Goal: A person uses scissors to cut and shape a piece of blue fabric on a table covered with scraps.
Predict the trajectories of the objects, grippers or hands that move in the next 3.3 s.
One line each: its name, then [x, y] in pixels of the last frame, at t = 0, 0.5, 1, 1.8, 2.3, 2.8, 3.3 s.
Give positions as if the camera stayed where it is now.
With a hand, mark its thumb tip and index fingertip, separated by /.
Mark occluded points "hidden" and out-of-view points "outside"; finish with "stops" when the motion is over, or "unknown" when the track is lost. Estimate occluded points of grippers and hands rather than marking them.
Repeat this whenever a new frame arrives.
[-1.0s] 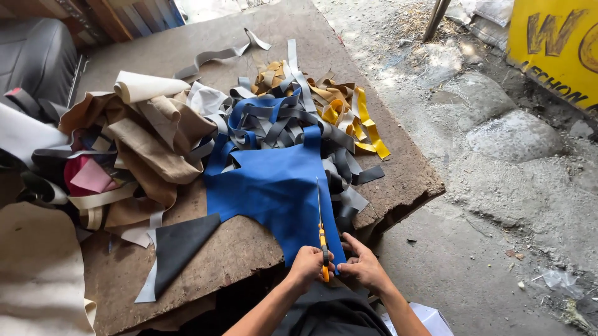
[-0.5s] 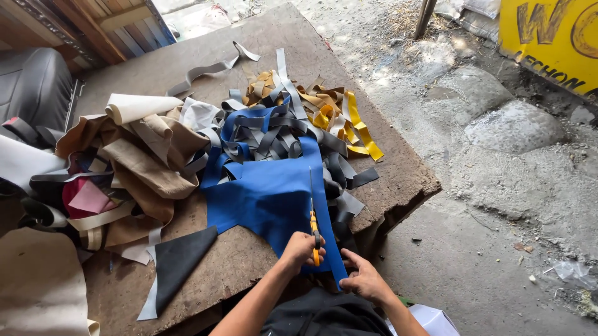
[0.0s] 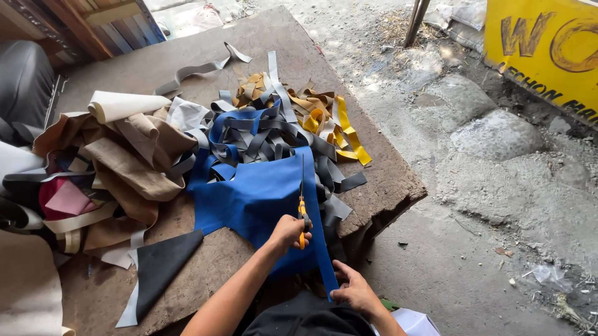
yellow-handled scissors: [302, 205] [304, 190] [305, 177] [298, 219] [291, 214] [272, 218] outside
long blue fabric strip: [317, 229] [318, 221] [323, 220] [317, 210] [312, 211] [308, 206] [207, 27]
left hand: [310, 226]/[309, 230] [313, 209]/[312, 211] [313, 195]/[312, 198] [303, 247]/[305, 244] [297, 242]/[295, 247] [285, 238]/[284, 241] outside
right hand: [332, 293]/[334, 259] [336, 299]/[329, 271] [345, 299]/[337, 278] [308, 185]/[310, 161] [305, 191]/[305, 164] [306, 186]/[302, 162] [212, 36]/outside

